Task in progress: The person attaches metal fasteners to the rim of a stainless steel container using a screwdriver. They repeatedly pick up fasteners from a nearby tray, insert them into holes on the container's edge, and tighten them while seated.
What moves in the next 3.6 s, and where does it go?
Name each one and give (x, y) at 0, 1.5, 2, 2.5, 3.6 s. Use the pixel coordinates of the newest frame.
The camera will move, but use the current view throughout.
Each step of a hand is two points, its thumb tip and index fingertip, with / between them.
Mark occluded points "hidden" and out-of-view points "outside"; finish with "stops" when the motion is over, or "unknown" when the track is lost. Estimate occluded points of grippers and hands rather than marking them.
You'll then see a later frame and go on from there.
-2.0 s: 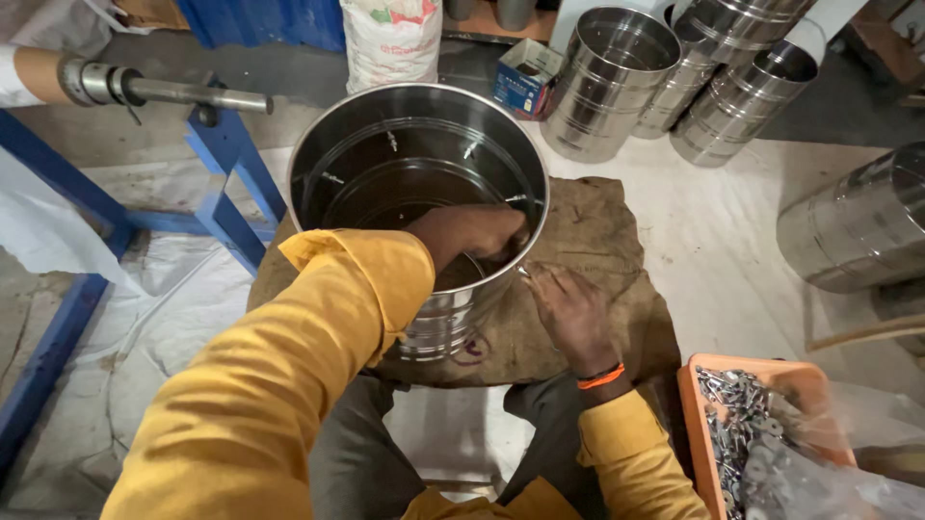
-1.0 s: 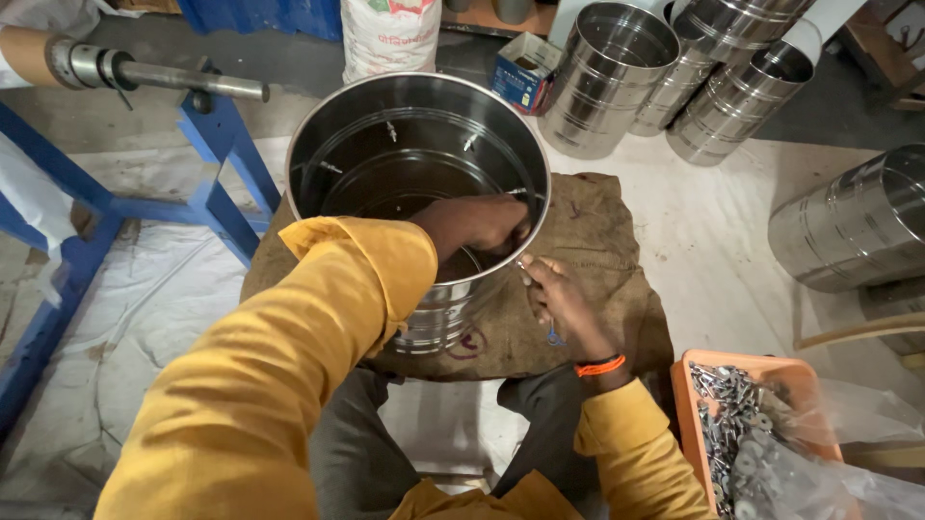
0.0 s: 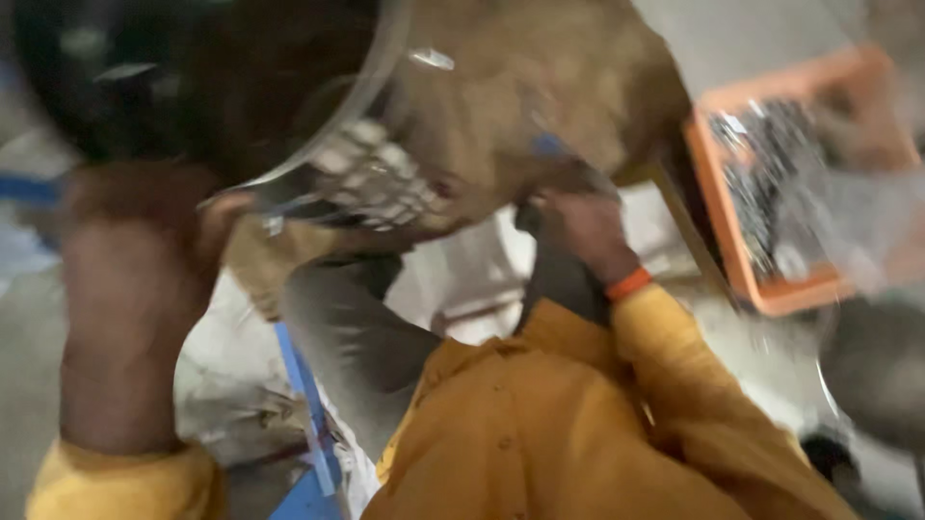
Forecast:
large stainless steel drum shell: (238, 87) (320, 67) stops
metal eye bolt: (431, 59) outside stops
left hand: (251, 199)/(202, 214) (379, 261)/(381, 242) (440, 281)/(446, 267) (457, 275)/(462, 264) (454, 257)/(455, 253)
right hand: (540, 207)/(537, 193) (817, 98)/(804, 92) unknown

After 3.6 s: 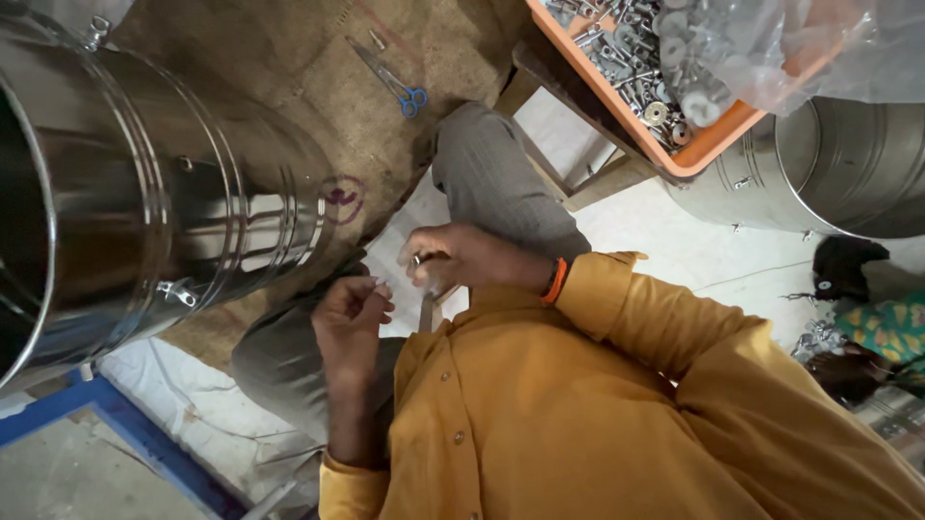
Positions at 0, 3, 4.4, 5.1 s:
metal eye bolt: (416, 261) (358, 289) (275, 169) (231, 166)
left hand: (380, 289)/(381, 284) (347, 301)/(354, 304) (359, 333)/(358, 316) (340, 348)/(347, 335)
right hand: (421, 271)/(412, 266) (495, 135)/(480, 139) (294, 166)/(289, 158) (246, 169)/(237, 153)

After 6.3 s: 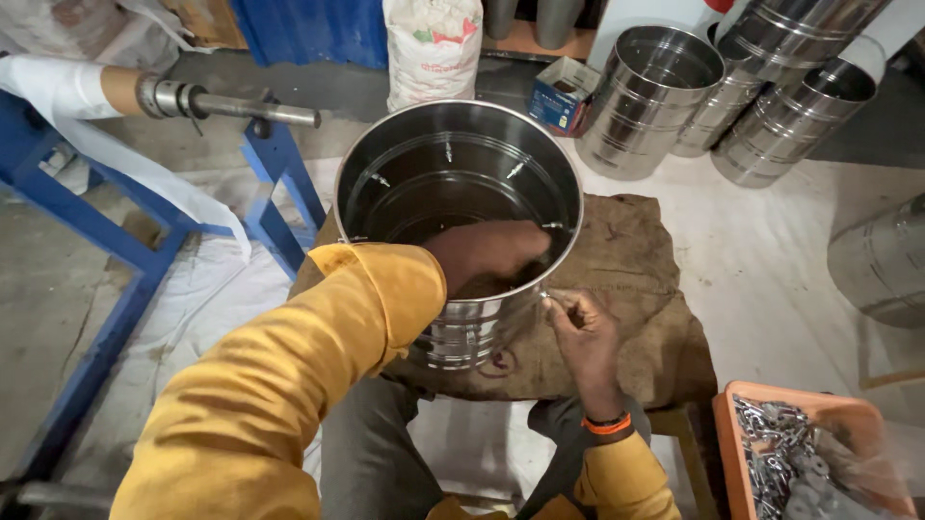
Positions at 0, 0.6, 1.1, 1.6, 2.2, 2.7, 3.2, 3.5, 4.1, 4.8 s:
right hand: (549, 300)/(549, 293) (547, 301)/(547, 290) (547, 297)/(548, 310) (547, 297)/(544, 319) (543, 313)/(560, 308) stops

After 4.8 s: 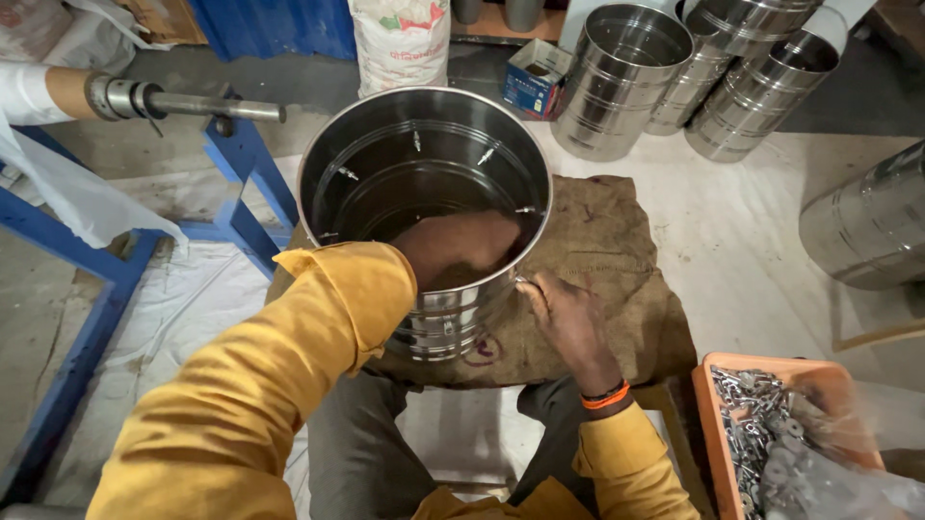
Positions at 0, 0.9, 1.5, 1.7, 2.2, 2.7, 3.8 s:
right hand: (521, 287)/(538, 289) (521, 290)/(536, 291) (521, 296)/(538, 287) (520, 286)/(523, 296) (522, 286)/(523, 301) (523, 296)/(533, 294) (530, 281)/(521, 304)

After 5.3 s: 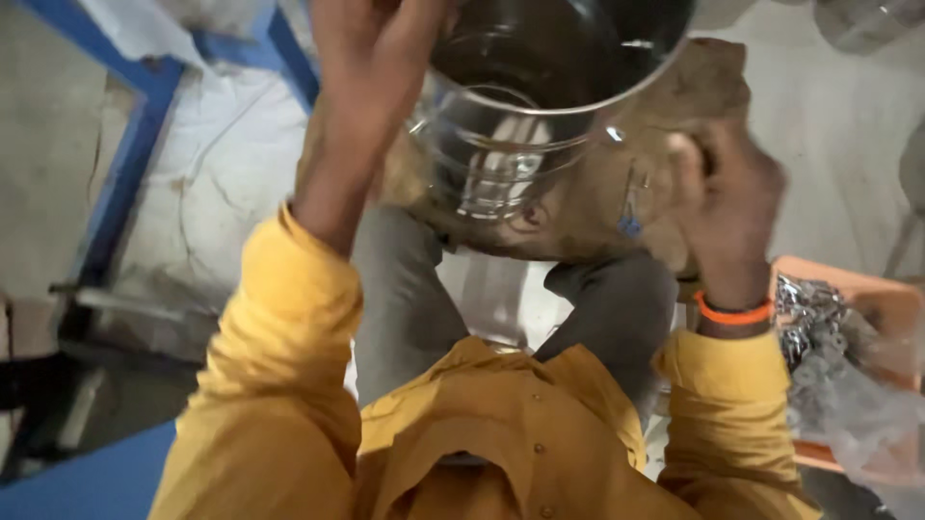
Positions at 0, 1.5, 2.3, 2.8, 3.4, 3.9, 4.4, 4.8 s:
large stainless steel drum shell: (528, 87) (619, 51) (491, 79) (455, 38) (487, 39) (578, 60) (604, 101) (604, 101)
left hand: (410, 42)/(405, 57) (420, 48)/(394, 21) (552, 135)/(555, 84) (540, 150)/(497, 128) (529, 121)/(502, 87) (508, 113)/(468, 96) (353, 86)/(346, 76) (498, 281)/(504, 267)
right hand: (674, 139)/(683, 138) (687, 178)/(675, 175) (543, 225)/(534, 219) (517, 238)/(514, 209) (535, 258)/(536, 239) (751, 305)/(758, 290) (855, 369)/(854, 360) (803, 366)/(800, 362)

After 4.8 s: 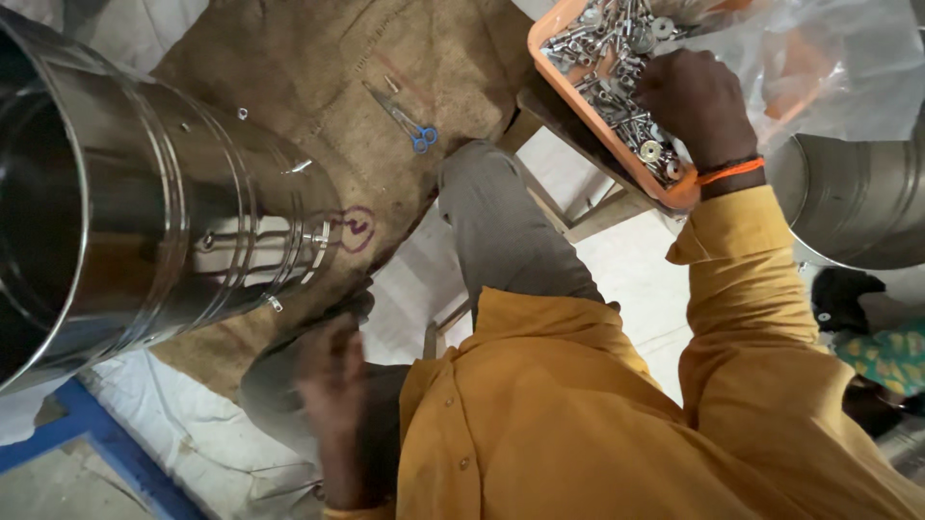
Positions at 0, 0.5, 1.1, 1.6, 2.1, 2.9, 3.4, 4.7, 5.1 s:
metal eye bolt: hidden hidden hidden hidden hidden hidden (445, 237) (409, 267) (405, 269)
round metal washer: hidden hidden hidden hidden hidden hidden (435, 247) (370, 298) (361, 299)
left hand: (355, 337)/(346, 323) (408, 334)/(405, 322) (407, 337)/(404, 326) (409, 339)/(406, 329) (410, 340)/(407, 330) (410, 341)/(408, 331) (403, 311)/(401, 293) (363, 311)/(366, 307) (352, 307)/(358, 308)
right hand: (647, 93)/(643, 90) (646, 136)/(646, 131) (609, 90)/(600, 72) (671, 17)/(659, 18) (599, 100)/(595, 88) (640, 64)/(635, 61) (453, 242)/(447, 234) (409, 270)/(394, 258) (410, 275)/(390, 266)

